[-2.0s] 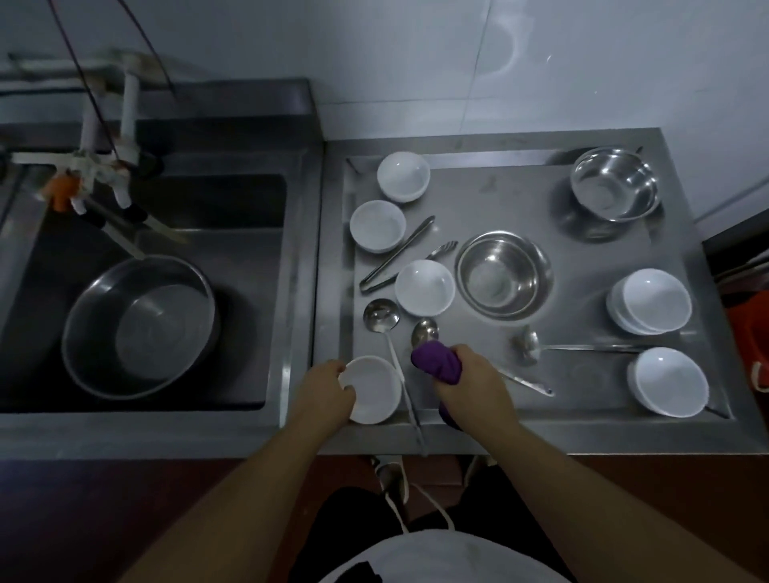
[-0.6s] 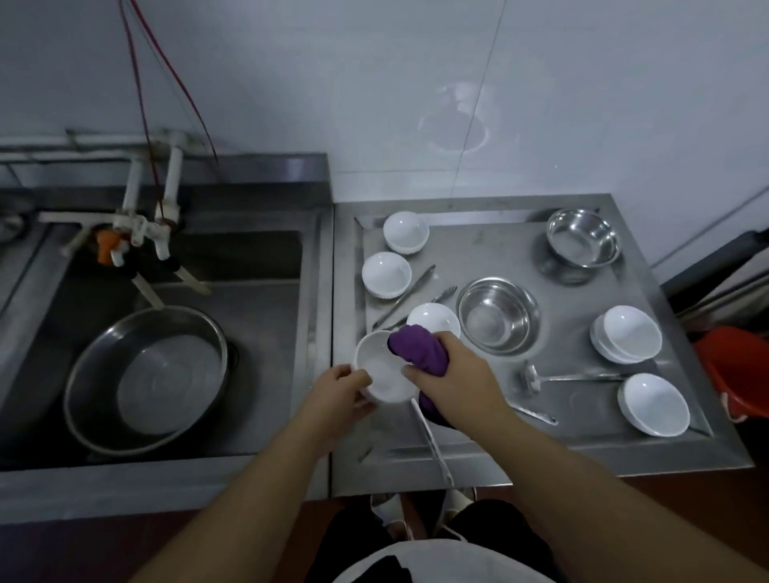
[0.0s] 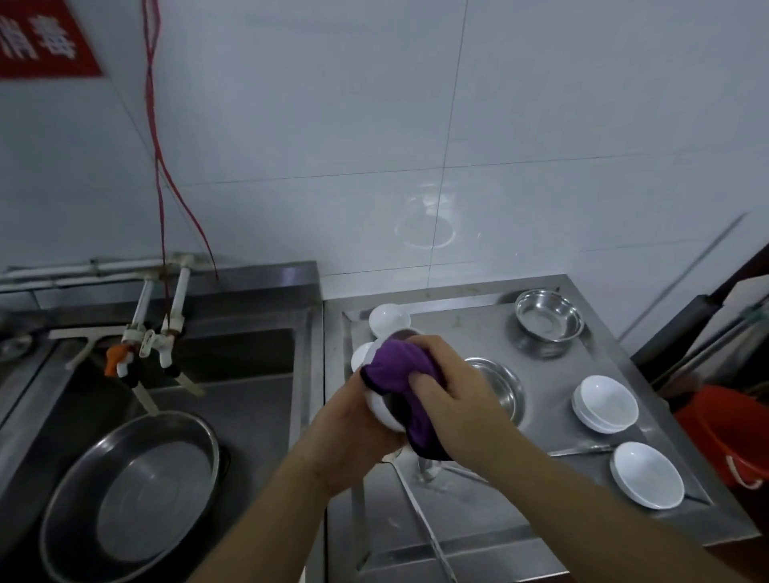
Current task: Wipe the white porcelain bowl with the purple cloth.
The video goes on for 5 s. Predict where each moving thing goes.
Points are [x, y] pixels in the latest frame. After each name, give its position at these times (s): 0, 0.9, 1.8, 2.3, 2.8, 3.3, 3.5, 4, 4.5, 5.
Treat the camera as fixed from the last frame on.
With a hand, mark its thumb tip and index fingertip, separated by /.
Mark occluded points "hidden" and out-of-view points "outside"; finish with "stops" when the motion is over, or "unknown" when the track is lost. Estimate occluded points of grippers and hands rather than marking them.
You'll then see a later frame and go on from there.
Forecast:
purple cloth: [401, 379] [442, 407] [449, 441] [414, 391] [462, 405] [479, 410] [468, 414] [450, 378] [389, 315] [457, 346]
white porcelain bowl: [382, 397] [391, 363] [399, 402] [392, 403] [406, 374] [421, 352] [412, 353] [374, 346] [390, 394] [427, 341]
left hand: [387, 365]/[410, 369] [396, 342]/[395, 316] [407, 381]/[402, 355] [399, 371]/[407, 364] [434, 400]/[397, 328] [357, 366]/[398, 373] [365, 358]/[392, 356] [356, 337]/[365, 318] [396, 371]/[410, 348] [428, 379]/[432, 362]
right hand: [408, 374]/[392, 349] [388, 356]/[389, 353] [399, 382]/[398, 382] [399, 362]/[387, 351] [429, 336]/[406, 368] [457, 320]/[412, 318] [447, 328]/[408, 327] [468, 318]/[446, 339] [379, 335]/[371, 308] [445, 287]/[405, 315]

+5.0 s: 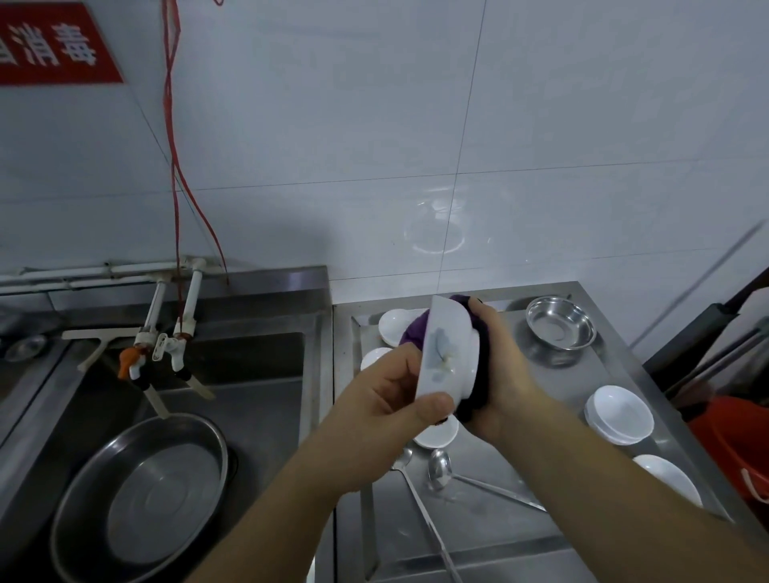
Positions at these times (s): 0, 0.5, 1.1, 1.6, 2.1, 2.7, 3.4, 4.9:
purple cloth: [476, 358] [492, 345] [498, 377] [482, 404] [513, 435] [620, 485] outside [664, 396]
white porcelain bowl: [448, 355] [464, 357] [473, 373] [440, 373] [461, 405] [561, 455] outside [629, 405]
left hand: [449, 394]/[454, 377] [453, 371]/[461, 356] [459, 400]/[471, 382] [450, 419]/[446, 411] [439, 403]/[438, 387] [518, 445]/[518, 430] [738, 497]/[729, 483] [596, 403]/[600, 397]
right hand: [463, 298]/[422, 325] [477, 288]/[451, 312] [486, 327]/[457, 347] [480, 336]/[469, 352] [496, 396]/[493, 393] [597, 454]/[601, 442] outside [661, 411]/[664, 404]

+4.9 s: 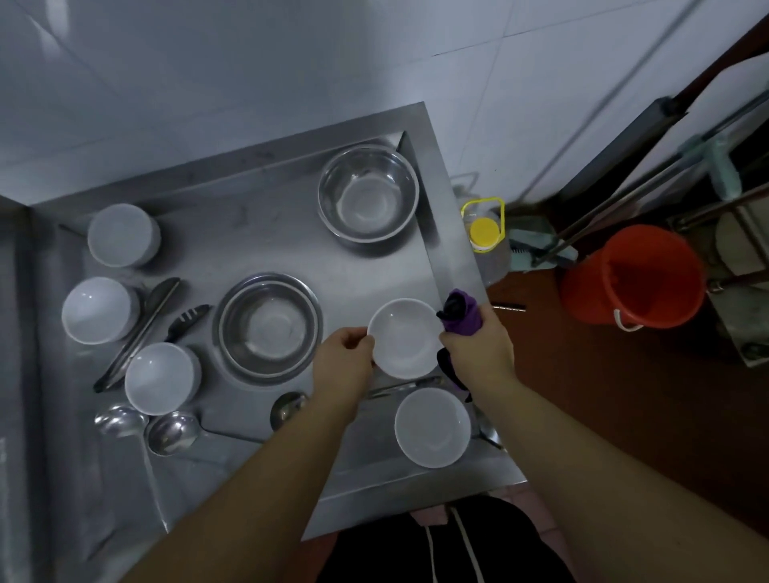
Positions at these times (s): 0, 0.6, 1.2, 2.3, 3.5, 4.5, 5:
purple cloth: [460, 317] [490, 318] [314, 467] [101, 494] [206, 410] outside outside
white porcelain bowl: [161, 377] [161, 377] [161, 377] [161, 377] [168, 377] outside outside
left hand: [366, 336]/[369, 330] [357, 373]/[348, 357] [230, 541]/[222, 506] [25, 564]/[36, 528] [127, 382]/[133, 376] outside outside
right hand: [448, 340]/[458, 327] [473, 335]/[488, 322] [329, 482]/[328, 476] [111, 515]/[106, 479] [206, 429]/[209, 416] outside outside

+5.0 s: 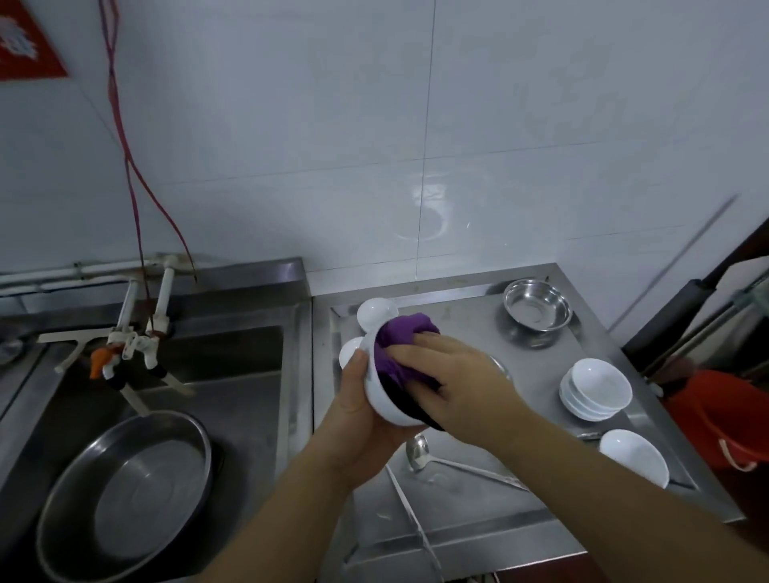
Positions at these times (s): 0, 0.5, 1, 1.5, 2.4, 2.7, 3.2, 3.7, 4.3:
purple cloth: [402, 351] [448, 407] [405, 335] [456, 420] [437, 397] [443, 408] [440, 411] [429, 311] [421, 293]
white porcelain bowl: [384, 387] [390, 360] [382, 371] [391, 372] [387, 367] [400, 360] [400, 339] [388, 362] [384, 357]
left hand: [374, 342]/[419, 345] [392, 330]/[409, 331] [384, 336]/[419, 321] [385, 344]/[412, 334] [402, 374]/[381, 322] [377, 330]/[380, 320] [351, 331]/[381, 324] [387, 344]/[403, 333] [375, 350]/[393, 328]
right hand: [407, 376]/[384, 353] [400, 363]/[392, 371] [397, 322]/[390, 322] [403, 374]/[404, 391] [409, 333]/[381, 357] [411, 326]/[386, 346] [446, 315]/[409, 330] [435, 291]/[419, 280] [416, 268]/[400, 277]

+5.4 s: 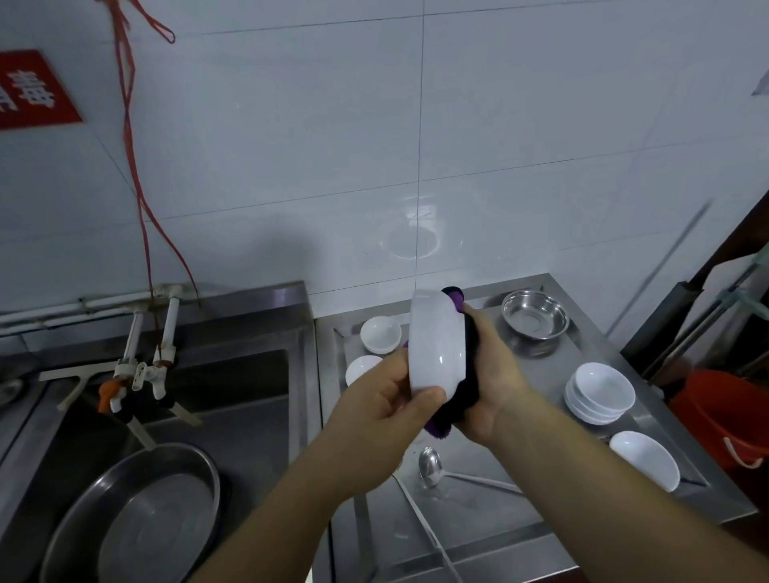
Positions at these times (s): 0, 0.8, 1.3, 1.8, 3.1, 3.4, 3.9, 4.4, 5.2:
purple cloth: [463, 367] [448, 332] [451, 314] [472, 368] outside outside outside [714, 431] [675, 427]
white porcelain bowl: [436, 346] [411, 316] [424, 346] [426, 359] [742, 498] outside [713, 468] [672, 453] [647, 455]
left hand: [442, 393]/[447, 356] [418, 348]/[429, 356] [450, 387]/[433, 401] [438, 400]/[441, 374] [692, 476]/[681, 465] [744, 497]/[741, 487] [675, 462]/[678, 452] [640, 456]/[645, 451] [618, 462]/[618, 454]
right hand: [451, 301]/[419, 332] [457, 301]/[430, 308] [434, 286]/[424, 298] [449, 340]/[437, 343] outside outside [768, 473]/outside [710, 448]/[704, 426] [681, 445]/[677, 430]

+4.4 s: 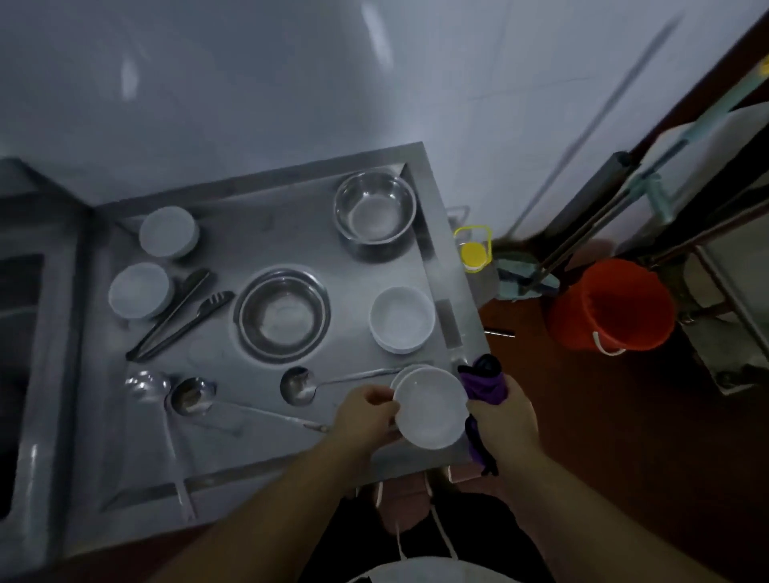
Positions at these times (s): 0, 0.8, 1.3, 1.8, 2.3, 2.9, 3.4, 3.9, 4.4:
purple cloth: [483, 387] [461, 370] [462, 368] [466, 368] [235, 510] [125, 508] [151, 381] [179, 346] [208, 353]
left hand: [395, 408]/[402, 403] [389, 403]/[392, 394] [389, 404]/[391, 394] [348, 457]/[342, 446] outside/[155, 574] outside/[67, 574] [90, 447]/[98, 427] [101, 337]/[106, 341] [125, 314]/[127, 321]
right hand: [470, 405]/[473, 382] [460, 389]/[459, 375] [458, 387]/[460, 372] [463, 394]/[469, 379] [250, 530]/[247, 510] [150, 521]/[133, 510] [161, 397]/[161, 382] [193, 360]/[181, 351] [212, 369]/[209, 358]

